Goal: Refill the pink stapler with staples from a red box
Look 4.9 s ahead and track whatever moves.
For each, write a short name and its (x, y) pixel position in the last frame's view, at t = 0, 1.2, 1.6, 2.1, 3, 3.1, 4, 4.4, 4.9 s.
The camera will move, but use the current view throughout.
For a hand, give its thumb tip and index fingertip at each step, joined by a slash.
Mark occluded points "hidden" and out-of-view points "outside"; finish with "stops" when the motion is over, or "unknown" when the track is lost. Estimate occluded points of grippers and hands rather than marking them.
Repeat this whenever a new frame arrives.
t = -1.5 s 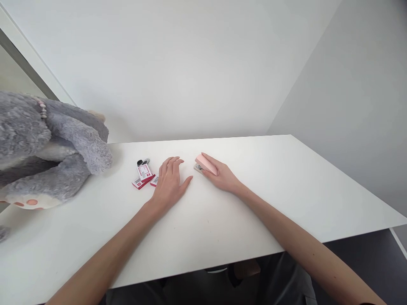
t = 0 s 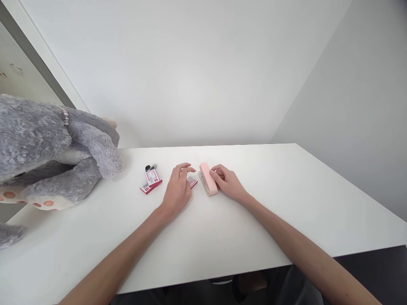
red and white staple box: (192, 181) (200, 187) stops
pair of red and white staple boxes: (151, 180) (151, 180) (151, 184) (161, 180) (177, 174) (182, 181) (181, 185) (181, 186) (182, 179)
left hand: (185, 182)/(195, 172) (182, 177)/(175, 164) (177, 179)/(177, 168) (177, 178)/(173, 166) (183, 170)/(180, 165) (187, 166)/(186, 167) unknown

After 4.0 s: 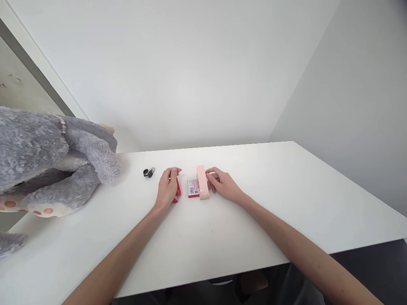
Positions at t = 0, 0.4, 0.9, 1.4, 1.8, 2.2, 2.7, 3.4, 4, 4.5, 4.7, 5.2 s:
pair of red and white staple boxes: (178, 188) (178, 189) (178, 183) (180, 183) (176, 186) (184, 183) (194, 181) (193, 183) stops
black binder clips: (148, 173) (148, 173) (148, 173) (148, 173) (148, 173) (148, 173) (148, 173) (148, 173) (148, 173) (148, 173) (149, 171) (167, 172)

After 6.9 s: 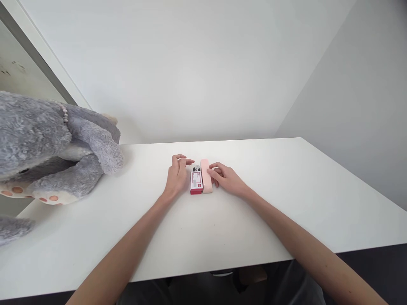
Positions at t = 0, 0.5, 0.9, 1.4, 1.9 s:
pink stapler: (206, 175) (206, 175) (206, 175) (221, 172) (260, 165)
pair of red and white staple boxes: (196, 180) (196, 180) (196, 180) (214, 176) (254, 167)
black binder clips: (196, 169) (196, 169) (196, 169) (211, 167) hidden
left hand: (183, 159)/(186, 160) (165, 159)/(166, 156) (161, 159)/(161, 157) (163, 160)/(162, 156) (165, 158)/(162, 155)
right hand: (208, 170)/(208, 172) (194, 165)/(192, 161) (189, 198)/(182, 193) (211, 198)/(200, 192) (228, 183)/(226, 176)

